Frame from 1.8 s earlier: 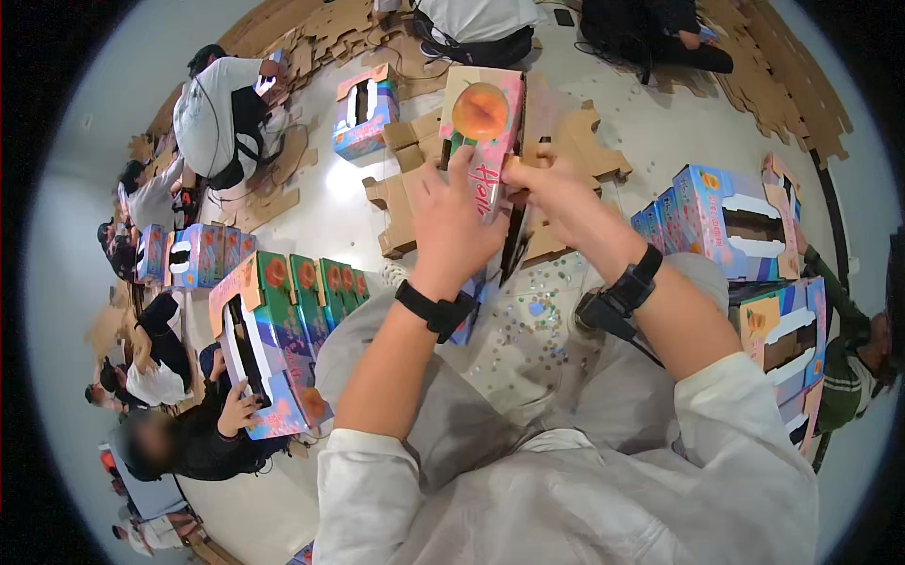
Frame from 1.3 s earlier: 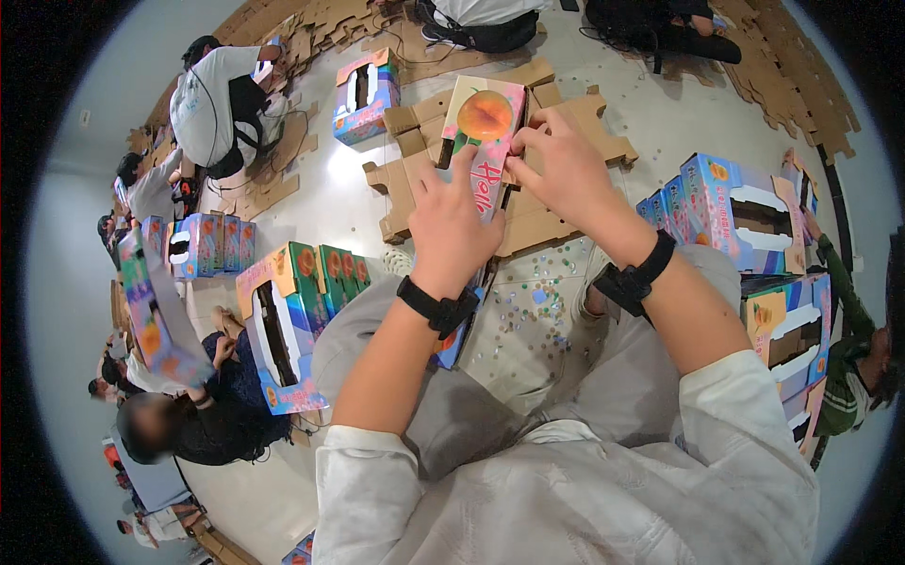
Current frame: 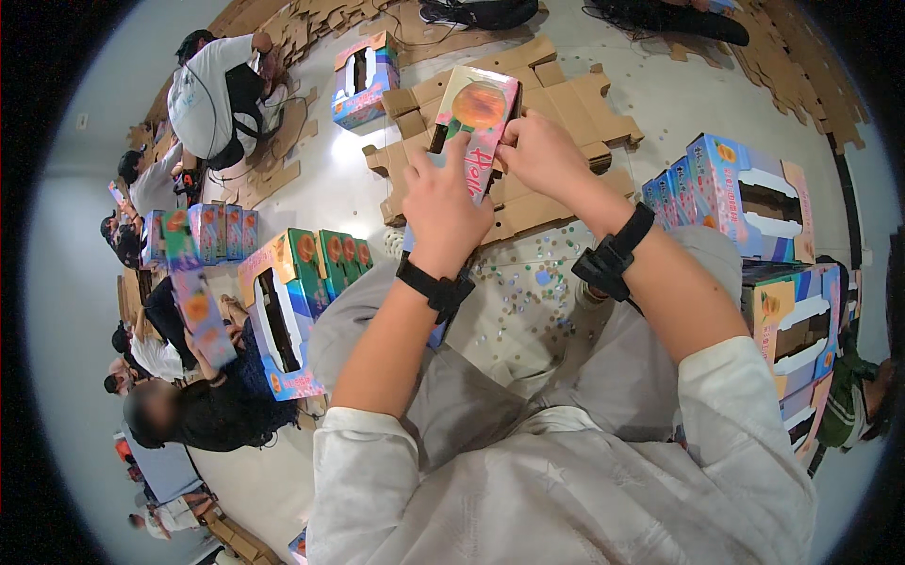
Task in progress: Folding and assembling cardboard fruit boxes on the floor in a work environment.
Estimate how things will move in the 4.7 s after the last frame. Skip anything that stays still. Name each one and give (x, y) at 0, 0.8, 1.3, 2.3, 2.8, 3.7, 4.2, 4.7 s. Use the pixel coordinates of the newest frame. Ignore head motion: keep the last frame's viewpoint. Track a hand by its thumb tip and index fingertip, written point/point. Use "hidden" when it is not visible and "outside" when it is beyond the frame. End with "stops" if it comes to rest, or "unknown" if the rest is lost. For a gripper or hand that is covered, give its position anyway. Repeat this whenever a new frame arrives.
colorful cardboard peach box: (470, 177) (436, 164) (473, 162) (492, 193) (465, 165) (469, 163) (467, 163) (464, 133)
left hand: (478, 196)/(464, 139) (438, 179)/(407, 121) (388, 166)/(356, 118) (420, 170)/(381, 141) (479, 175)/(408, 127) (479, 173)/(433, 107) (477, 159)/(446, 92) (463, 147)/(445, 79)
right hand: (498, 153)/(512, 154) (493, 154)/(485, 126) (548, 87)/(546, 73) (566, 89)/(576, 87) (471, 116)/(471, 114) (481, 126)/(480, 120) (494, 116)/(489, 112) (492, 108)/(486, 98)

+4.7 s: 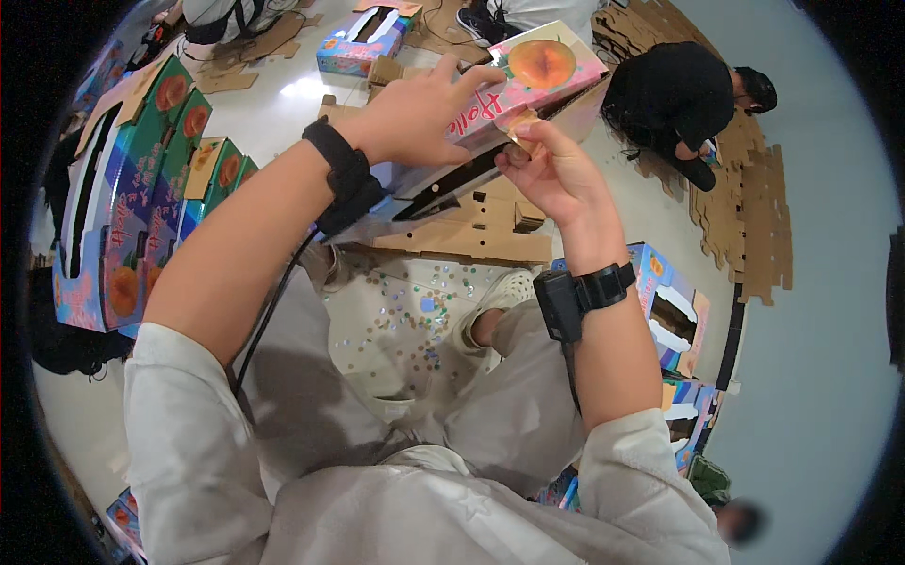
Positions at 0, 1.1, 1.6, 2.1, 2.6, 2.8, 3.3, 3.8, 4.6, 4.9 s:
colorful cardboard peach box: (474, 134) (420, 140) (441, 147) (464, 168) (470, 166) (485, 154) (442, 108) (468, 151) (480, 131) (486, 119)
left hand: (459, 147)/(495, 77) (439, 51)/(390, 7) (454, 42)/(400, 1) (497, 73)/(456, 22) (517, 95)/(482, 26) (515, 93)/(481, 27) (426, 28)/outside (456, 81)/(413, 6) (412, 150)/(400, 114) (309, 117)/(325, 87)
right hand: (519, 130)/(515, 118) (384, 408)/(346, 372) (381, 403)/(332, 363) (477, 195)/(498, 162) (457, 215)/(487, 222) (464, 211)/(496, 219) (573, 184)/(571, 177) (516, 192)/(536, 166) (569, 187)/(570, 174) (636, 184)/(639, 167)

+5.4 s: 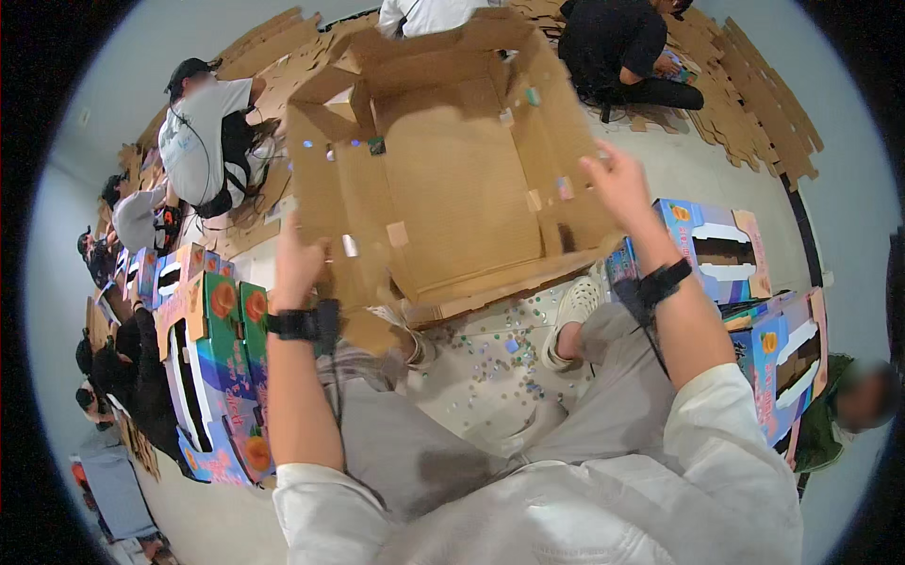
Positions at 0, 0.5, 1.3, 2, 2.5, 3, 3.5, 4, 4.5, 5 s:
colorful cardboard peach box: (452, 191) (443, 193) (476, 189) (459, 179) (445, 182) (448, 186) (437, 183) (450, 179) (421, 187) (497, 215)
left hand: (328, 241)/(317, 209) (341, 236)/(330, 207) (358, 220)/(323, 188) (339, 216)/(323, 196) (302, 237)/(289, 215) (293, 232)/(280, 212) (284, 233)/(273, 215) (289, 233)/(279, 213) (280, 230)/(271, 213) (291, 211)/(273, 193)
right hand: (576, 172)/(582, 157) (575, 167)/(577, 145) (616, 156)/(614, 135) (598, 163)/(599, 145) (619, 129)/(629, 114) (642, 136)/(630, 119) (624, 125)/(625, 116) (633, 119)/(626, 116) (591, 156)/(593, 136) (673, 134)/(666, 125)

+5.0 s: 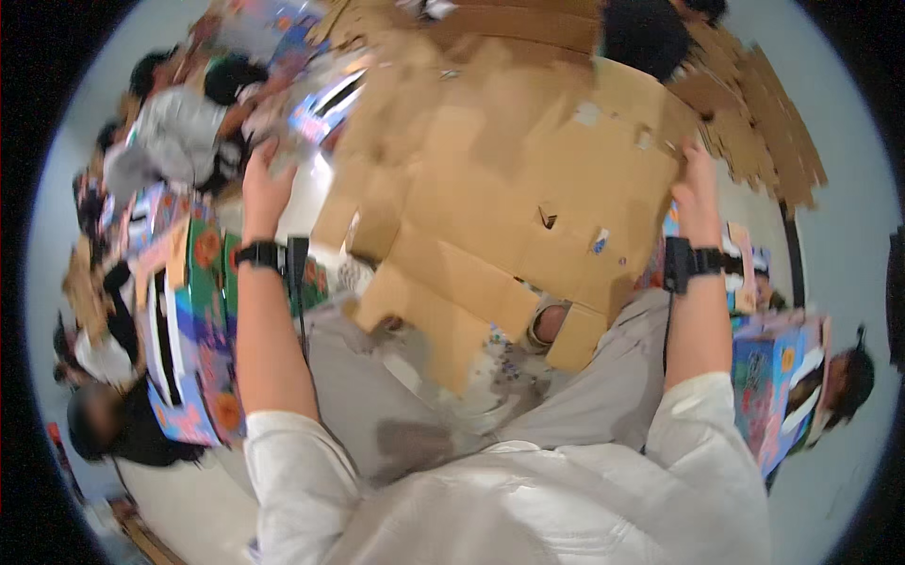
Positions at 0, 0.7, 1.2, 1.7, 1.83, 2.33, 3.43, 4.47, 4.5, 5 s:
colorful cardboard peach box: (495, 191) (449, 151) (378, 201) (585, 166) stops
colorful cardboard peach box: (778, 384) (778, 384) (778, 384) (778, 384) (778, 384) (767, 390) (430, 96) (482, 126) (481, 127) (427, 130)
left hand: (287, 162)/(271, 142) (270, 147)/(266, 136) (296, 152)/(294, 144) (319, 142)/(318, 134) (336, 134)/(336, 126) (412, 123)/(419, 117) (399, 129)/(322, 75) (450, 186)/(389, 111) (446, 184)/(389, 110) (382, 152)/(336, 99)
right hand: (683, 139)/(677, 129) (639, 95)/(640, 89) (538, 223)/(542, 219) (537, 259)/(538, 252) (537, 203)/(538, 196) (752, 405)/(789, 387) (506, 185)/(497, 143) (538, 117)/(489, 108) (544, 115)/(494, 107) (484, 197)/(500, 182)

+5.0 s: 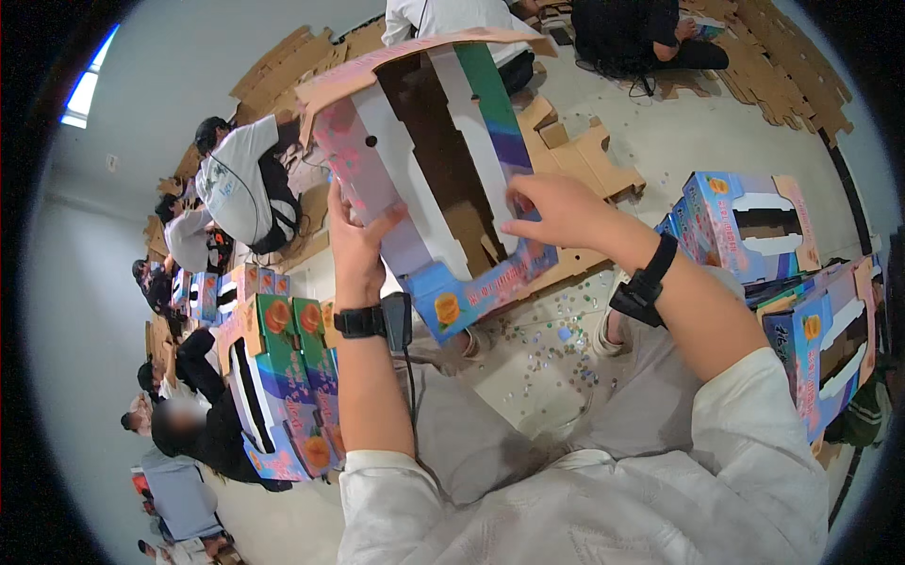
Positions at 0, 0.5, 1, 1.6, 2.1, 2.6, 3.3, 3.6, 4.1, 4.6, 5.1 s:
colorful cardboard peach box: (438, 177) (422, 180) (444, 176) (432, 191) (480, 190) (480, 182) (535, 144) (503, 130) (510, 208) (519, 207) (519, 207)
left hand: (403, 210)/(350, 170) (389, 203)/(334, 171) (435, 190)/(356, 165) (393, 213)/(345, 178) (394, 215)/(348, 196) (346, 247)/(324, 215) (330, 209)/(313, 200) (325, 210)/(307, 201) (310, 217)/(300, 207) (330, 203)/(322, 190) (348, 177)/(347, 158)
right hand: (511, 226)/(523, 206) (511, 240)/(530, 221) (460, 287)/(465, 265) (509, 198)/(535, 142) (586, 144)/(577, 140) (652, 101)/(642, 90) (660, 79)/(647, 74) (616, 66)/(607, 58) (540, 247)/(539, 242) (533, 285)/(537, 294) (790, 305)/(823, 273)

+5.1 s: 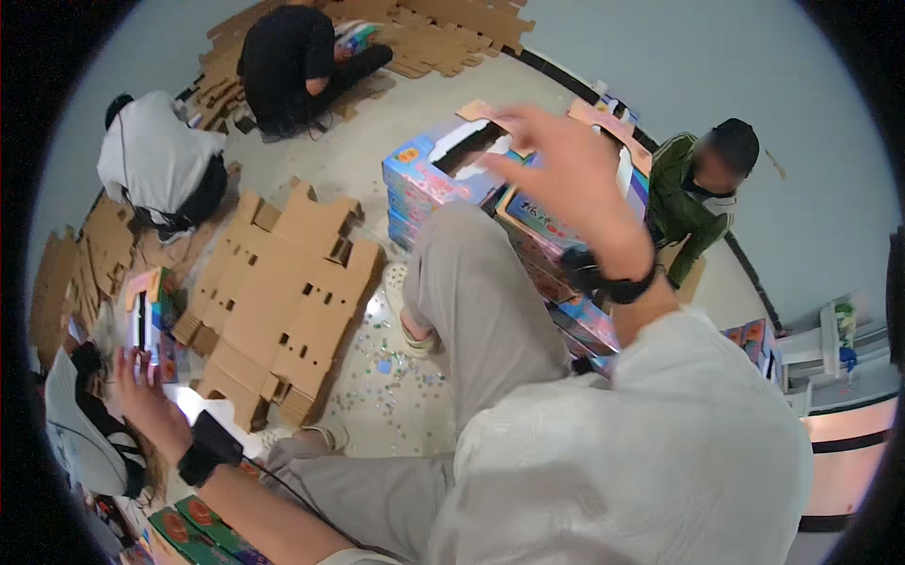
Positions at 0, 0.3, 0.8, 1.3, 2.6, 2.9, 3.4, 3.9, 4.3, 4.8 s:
colorful cardboard peach box: (587, 191) (583, 182) (266, 81) (158, 343) (250, 302) (249, 304) (240, 310) (249, 311) (249, 308) (213, 320)
left hand: (131, 361)/(123, 345) (163, 321)/(156, 311) (140, 310)/(123, 285) (175, 335)/(109, 346) (192, 329)/(174, 328) (195, 329)/(177, 328) (181, 323)/(172, 326) (186, 319)/(177, 331) (191, 313)/(178, 320) (138, 345)/(141, 368)
right hand: (490, 176)/(503, 130) (571, 242)/(588, 192) (421, 225)/(407, 164) (250, 195)/(248, 169) (237, 211)/(243, 190) (233, 206)/(248, 190) (226, 228)/(242, 200) (238, 231)/(251, 210) (239, 231)/(244, 210) (260, 258)/(262, 240)

